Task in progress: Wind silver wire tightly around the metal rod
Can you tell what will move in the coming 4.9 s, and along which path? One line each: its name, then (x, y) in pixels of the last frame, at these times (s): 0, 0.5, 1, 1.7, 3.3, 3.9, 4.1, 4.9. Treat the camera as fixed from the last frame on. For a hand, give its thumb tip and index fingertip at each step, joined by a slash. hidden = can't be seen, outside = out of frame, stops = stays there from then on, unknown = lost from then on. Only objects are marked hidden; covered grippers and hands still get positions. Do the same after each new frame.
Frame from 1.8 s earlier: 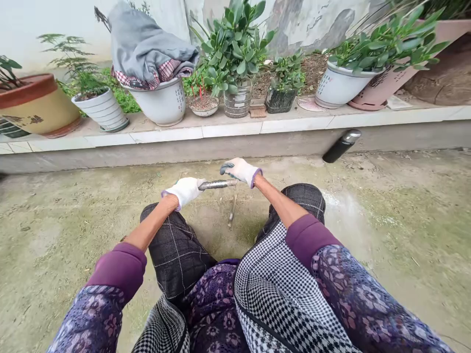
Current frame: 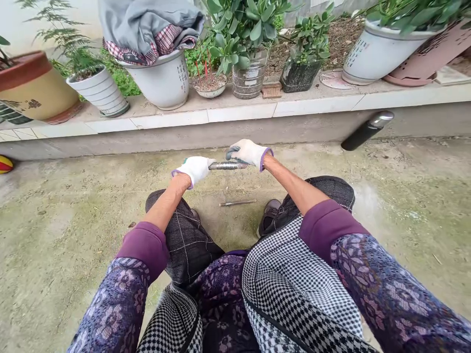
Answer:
thick rod wound with silver wire: (222, 166) (213, 169) (219, 159) (222, 170) (215, 156) (221, 166) (212, 150) (238, 152)
thin rod with silver wire at one end: (238, 203) (240, 210) (243, 204) (239, 208) (234, 213) (236, 211) (235, 212) (239, 208)
left hand: (212, 169)/(212, 170) (207, 172)/(208, 172) (215, 174)/(219, 171) (210, 172)/(213, 171) (209, 169)/(210, 169) (214, 178)/(221, 176) (214, 169)/(217, 164) (233, 168)/(236, 156)
right hand: (231, 157)/(228, 159) (224, 178)/(226, 180) (230, 167)/(229, 170) (232, 163)/(229, 166) (224, 168)/(222, 171) (230, 161)/(227, 162) (226, 160)/(223, 160) (224, 156)/(226, 156)

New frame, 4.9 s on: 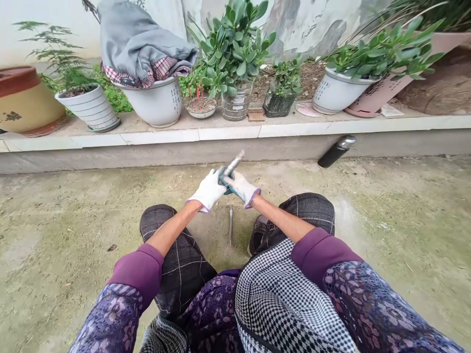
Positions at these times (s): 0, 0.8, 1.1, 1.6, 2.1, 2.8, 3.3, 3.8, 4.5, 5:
thick rod wound with silver wire: (228, 170) (231, 172) (229, 181) (221, 172) (224, 163) (235, 199) (233, 171) (233, 168) (233, 165) (240, 192)
thin rod with silver wire at one end: (230, 226) (221, 227) (226, 227) (214, 230) (212, 232) (208, 235) (222, 223) (208, 230) (210, 227) (196, 213)
left hand: (223, 185)/(226, 173) (225, 187)/(223, 175) (210, 160)/(210, 160) (207, 153)/(210, 161) (214, 173)/(218, 172) (219, 193)/(217, 194) (218, 184)/(218, 185) (221, 197)/(219, 197) (220, 190)/(222, 190) (212, 188)/(213, 186)
right hand: (215, 174)/(216, 173) (225, 165)/(230, 169) (219, 178)/(225, 181) (223, 180)/(223, 175) (229, 168)/(231, 165) (238, 200)/(244, 201) (235, 176)/(233, 179) unknown

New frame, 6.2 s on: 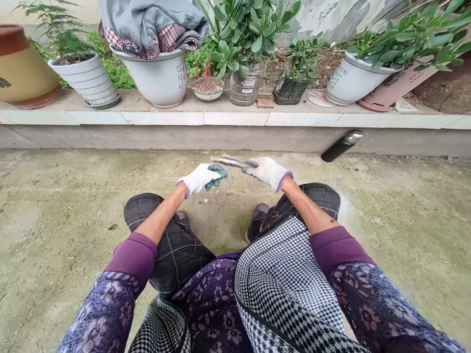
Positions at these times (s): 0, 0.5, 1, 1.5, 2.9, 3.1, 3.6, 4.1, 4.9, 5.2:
thick rod wound with silver wire: (239, 164) (237, 188) (238, 161) (237, 194) hidden (241, 169) (237, 185) (240, 173) (238, 195) (240, 177)
thin rod with silver wire at one end: (204, 201) (210, 202) (208, 205) (214, 193) (207, 203) (217, 215) (210, 211) (203, 208) (218, 196) (211, 207)
right hand: (241, 173)/(245, 173) (244, 191)/(244, 191) (241, 169)/(242, 171) (243, 196)/(247, 197) unknown

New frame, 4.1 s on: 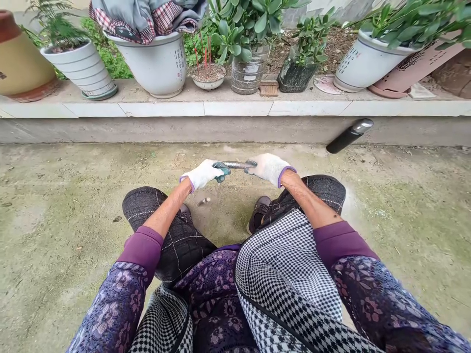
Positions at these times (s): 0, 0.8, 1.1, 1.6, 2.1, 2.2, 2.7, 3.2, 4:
thick rod wound with silver wire: (241, 166) (239, 187) (241, 169) (239, 157) (241, 175) (241, 165) (239, 160) (241, 178) (238, 178)
thin rod with silver wire at one end: (204, 201) (218, 188) (212, 200) (223, 201) (213, 202) (211, 204) (217, 202) (219, 196) (219, 198)
right hand: (247, 172)/(249, 172) (249, 191)/(248, 189) (247, 175)/(250, 175) (244, 168)/(240, 168) (246, 179)/(249, 179) (246, 171)/(248, 170) (243, 169)/(240, 169) (248, 181)/(252, 181) (245, 183)/(243, 183)

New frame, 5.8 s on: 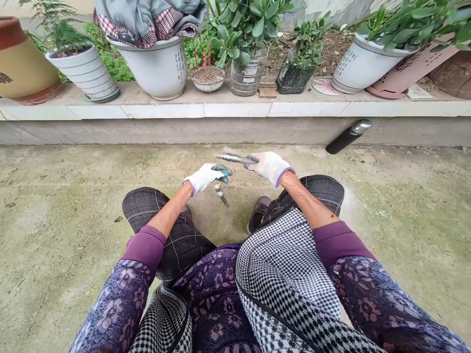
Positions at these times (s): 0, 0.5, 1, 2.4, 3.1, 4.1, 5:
thick rod wound with silver wire: (241, 160) (236, 183) (240, 171) (241, 156) (240, 182) (211, 154) (172, 149)
thin rod with silver wire at one end: (222, 196) hidden hidden (218, 186) hidden (203, 172) (215, 185)
left hand: (229, 176)/(230, 175) (224, 177)/(227, 177) (228, 181)/(228, 181) (229, 179)/(230, 179) (223, 181)/(224, 180) (214, 145)/(213, 146) (184, 155)/(187, 149)
right hand: (247, 167)/(249, 166) (243, 188)/(243, 187) (246, 176)/(249, 174) (245, 165)/(247, 165) (249, 182)/(253, 182) (221, 155)/(218, 153) (209, 197)/(205, 191)

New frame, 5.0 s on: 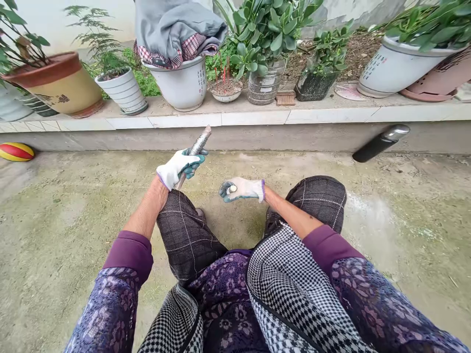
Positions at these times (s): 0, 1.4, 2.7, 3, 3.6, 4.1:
thick rod wound with silver wire: (194, 155) (228, 169) (223, 159) (221, 179) (214, 149) (227, 175)
thin rod with silver wire at one end: (232, 189) (254, 198) hidden (233, 206) hidden hidden
left hand: (204, 161)/(207, 155) (229, 179)/(230, 176) (220, 166)/(219, 166) (211, 176)/(213, 178) (218, 159)/(219, 155) (222, 180)/(222, 181)
right hand: (225, 201)/(221, 196) (245, 166)/(242, 168) (234, 177)/(230, 179) (234, 180)/(234, 182) (235, 175)/(232, 177) (242, 168)/(239, 170)

